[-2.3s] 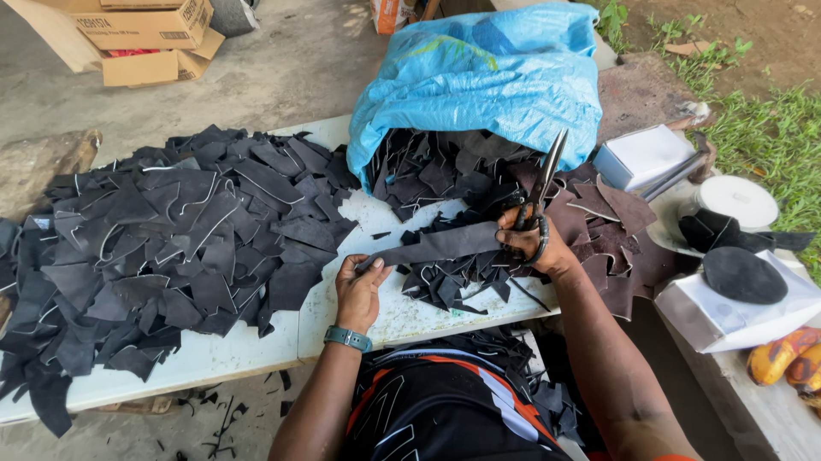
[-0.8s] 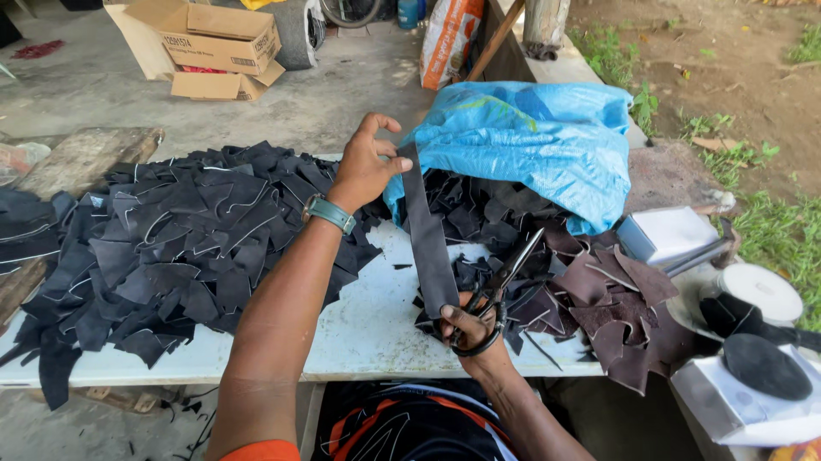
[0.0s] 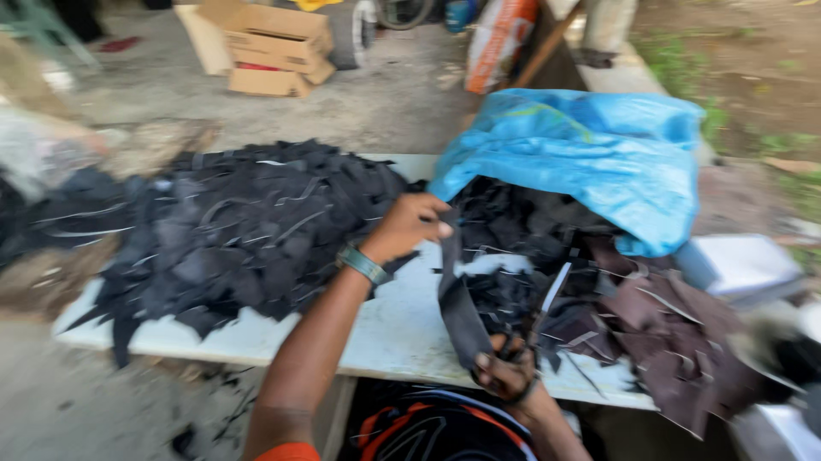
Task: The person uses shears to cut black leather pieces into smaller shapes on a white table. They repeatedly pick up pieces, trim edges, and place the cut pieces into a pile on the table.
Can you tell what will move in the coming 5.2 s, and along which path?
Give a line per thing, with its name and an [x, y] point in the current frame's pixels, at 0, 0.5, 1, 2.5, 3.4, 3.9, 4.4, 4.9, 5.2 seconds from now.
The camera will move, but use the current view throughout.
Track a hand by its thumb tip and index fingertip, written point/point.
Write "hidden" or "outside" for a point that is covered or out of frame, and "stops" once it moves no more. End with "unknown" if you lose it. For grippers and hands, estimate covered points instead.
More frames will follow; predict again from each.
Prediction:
black-handled metal shears: [535, 328] [557, 321] [629, 317] [568, 292] [511, 314] [513, 315] [510, 326] stops
long black leather strip: [455, 295] [134, 123] hidden hidden hidden hidden hidden hidden hidden
tapered black leather piece: hidden hidden hidden [515, 241] [497, 217] [496, 215] [496, 243] [505, 266] [510, 280]
left hand: [449, 229]/[453, 211] [116, 170]/[79, 165] [425, 276]/[420, 263] [520, 276]/[527, 232] [505, 257]/[509, 212] [506, 259]/[510, 213] [505, 269]/[507, 224] [510, 282]/[514, 235] [517, 298]/[521, 251]
right hand: [480, 357]/[484, 362] [512, 348]/[511, 338] [592, 316]/[583, 326] [533, 304]/[533, 310] [491, 340]/[487, 334] [493, 339]/[490, 347] [491, 344]/[488, 349] [494, 349]/[490, 351] [493, 341]/[496, 341]

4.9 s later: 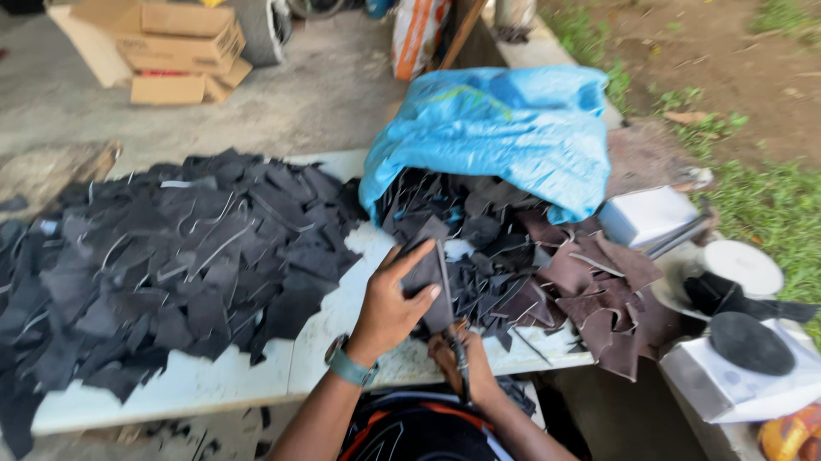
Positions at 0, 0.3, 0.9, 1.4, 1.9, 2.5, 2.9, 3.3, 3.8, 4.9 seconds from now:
black-handled metal shears: [453, 327] [454, 324] [455, 335] [465, 336] [471, 324] [487, 311] [516, 310] [553, 291] [557, 282] [487, 303]
tapered black leather piece: [427, 271] [436, 285] [436, 292] [438, 301] [447, 317] [416, 309] [343, 272] [273, 237] stops
squarish black leather piece: hidden hidden hidden hidden hidden hidden hidden hidden [387, 323] [390, 278]
left hand: [435, 287]/[432, 239] [444, 302]/[442, 253] [434, 282]/[435, 252] [438, 288]/[436, 251] [454, 304]/[457, 264] [407, 281]/[405, 265] [325, 266]/[308, 247] [449, 338]/[437, 278] [377, 280]/[391, 278] [379, 299]/[365, 278]
right hand: [437, 351]/[433, 353] [434, 343]/[437, 342] [431, 350]/[434, 356] [436, 353]/[438, 360] [451, 344]/[446, 349] [466, 325]/[463, 336] [491, 317]/[484, 331] [528, 298]/[518, 308] [534, 294]/[528, 306] [463, 325]/[457, 330]

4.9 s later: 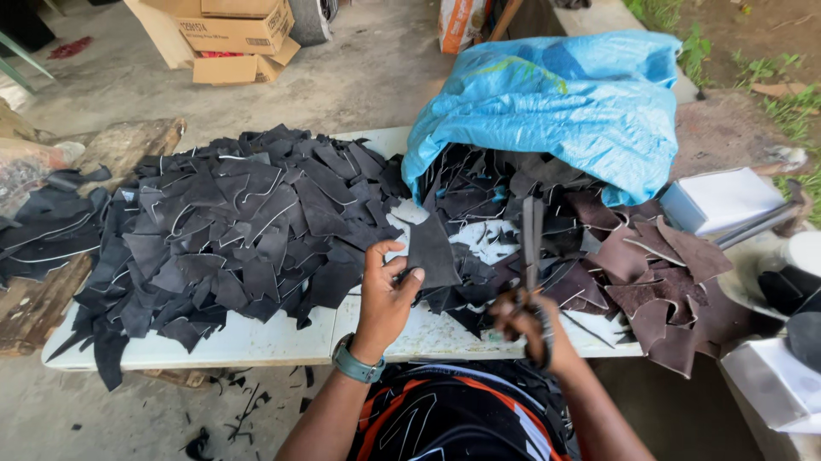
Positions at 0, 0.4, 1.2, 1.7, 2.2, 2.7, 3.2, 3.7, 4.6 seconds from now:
black-handled metal shears: [531, 284] [478, 300] [480, 294] [485, 301] [484, 303] [494, 303] [501, 300] [539, 292] [539, 290]
squarish black leather piece: [432, 252] [446, 248] [446, 226] [454, 232] [457, 247] [470, 264] [476, 277] [307, 212] [307, 212]
left hand: [421, 272]/[408, 251] [452, 263]/[448, 238] [461, 247]/[458, 211] [471, 255]/[466, 218] [468, 257]/[466, 220] [480, 272]/[479, 234] [486, 286]/[487, 255] [391, 271]/[383, 252] [464, 263]/[455, 221]
right hand: [505, 304]/[497, 309] [462, 325]/[459, 327] [462, 320]/[463, 312] [473, 328]/[468, 328] [472, 328]/[467, 334] [476, 327]/[471, 332] [478, 318]/[473, 327] [515, 301]/[508, 318] [506, 300]/[505, 314]

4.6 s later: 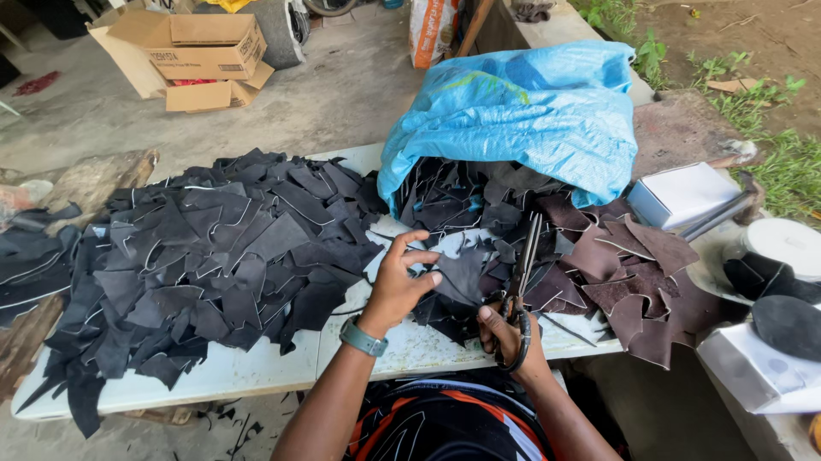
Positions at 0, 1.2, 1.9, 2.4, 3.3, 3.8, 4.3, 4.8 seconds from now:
black-handled metal shears: [516, 292] [547, 273] [523, 284] [443, 301] [452, 305] [483, 275] [500, 276] [461, 300]
angular black leather piece: [459, 274] [428, 251] [404, 258] [406, 231] [417, 239] [439, 265] [429, 251] [423, 208]
left hand: [439, 274]/[426, 233] [404, 262]/[386, 234] [399, 269]/[399, 236] [418, 252]/[412, 220] [432, 263]/[427, 230] [435, 261]/[400, 225] [437, 271]/[436, 250] [435, 249]/[430, 203]
right hand: [485, 306]/[485, 320] [494, 294]/[500, 282] [491, 305]/[505, 313] [431, 337]/[433, 337] [437, 333]/[442, 346] [441, 298]/[440, 302] [473, 297]/[477, 315] [443, 326]/[442, 335]

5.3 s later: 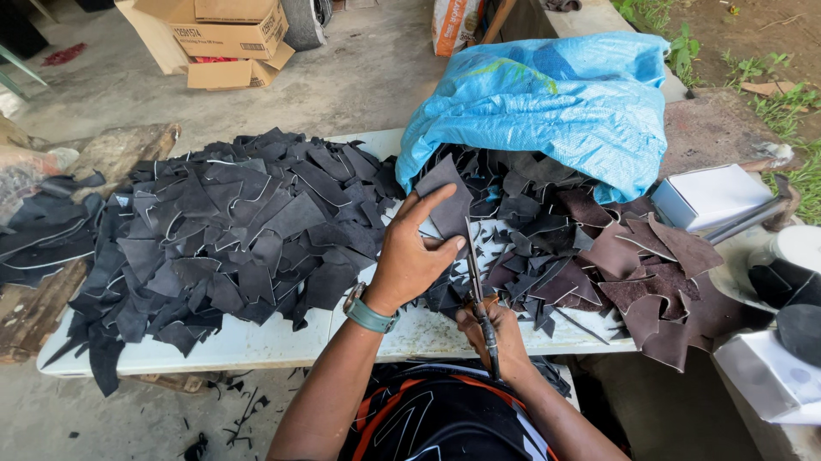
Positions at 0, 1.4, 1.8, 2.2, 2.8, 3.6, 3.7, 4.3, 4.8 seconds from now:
black-handled metal shears: [477, 295] [498, 312] [495, 308] [501, 308] [505, 299] [534, 288] [532, 287] [520, 261] [482, 292]
angular black leather piece: [445, 199] [480, 266] [477, 268] [482, 275] [466, 275] [294, 207] stops
black leather piece with narrow end: hidden hidden hidden hidden hidden [441, 268] [451, 256] [477, 265] [434, 190]
left hand: [458, 241]/[453, 188] [479, 272]/[482, 228] [485, 281]/[489, 237] [487, 285]/[491, 244] [469, 270]/[469, 233] [437, 270]/[436, 264] [425, 243]/[425, 242] [460, 281]/[454, 258] [441, 207]/[432, 178]
right hand: [460, 318]/[463, 329] [474, 322]/[469, 322] [475, 324]/[472, 325] [475, 325]/[470, 322] [486, 311]/[486, 326] [510, 296]/[504, 312] [505, 298]/[500, 313] [485, 297]/[489, 286] [470, 323]/[474, 332]

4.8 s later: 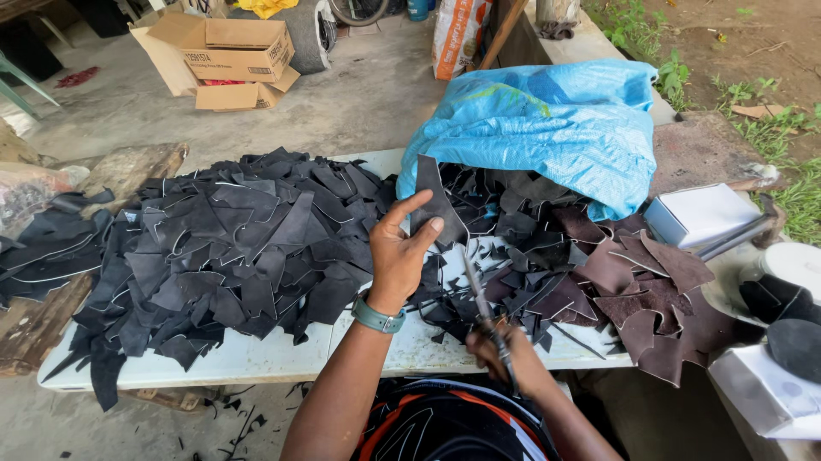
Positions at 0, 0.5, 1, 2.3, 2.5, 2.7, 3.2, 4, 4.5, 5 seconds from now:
black-handled metal shears: [482, 307] [480, 305] [487, 305] [505, 313] [507, 315] [527, 303] [527, 301] [519, 268] [545, 261] [485, 309]
black leather piece with narrow end: [435, 207] [462, 230] [469, 231] [492, 280] [494, 282] [481, 284] [259, 199] stops
small black leather piece: hidden hidden hidden hidden hidden hidden hidden [469, 264] [467, 265] [456, 236]
left hand: [441, 224]/[433, 196] [464, 247]/[461, 216] [473, 250]/[468, 213] [492, 297]/[495, 251] [495, 297]/[499, 251] [483, 287]/[485, 255] [388, 271]/[383, 257] [461, 266]/[453, 248] [474, 275]/[479, 261] [467, 264]/[460, 211]
right hand: [471, 337]/[475, 347] [463, 331]/[461, 325] [473, 334]/[471, 341] [483, 327]/[483, 333] [487, 331]/[484, 337] [501, 314]/[499, 329] [503, 312]/[500, 330] [469, 283]/[488, 280] [481, 290]/[491, 271] [473, 343]/[474, 348]

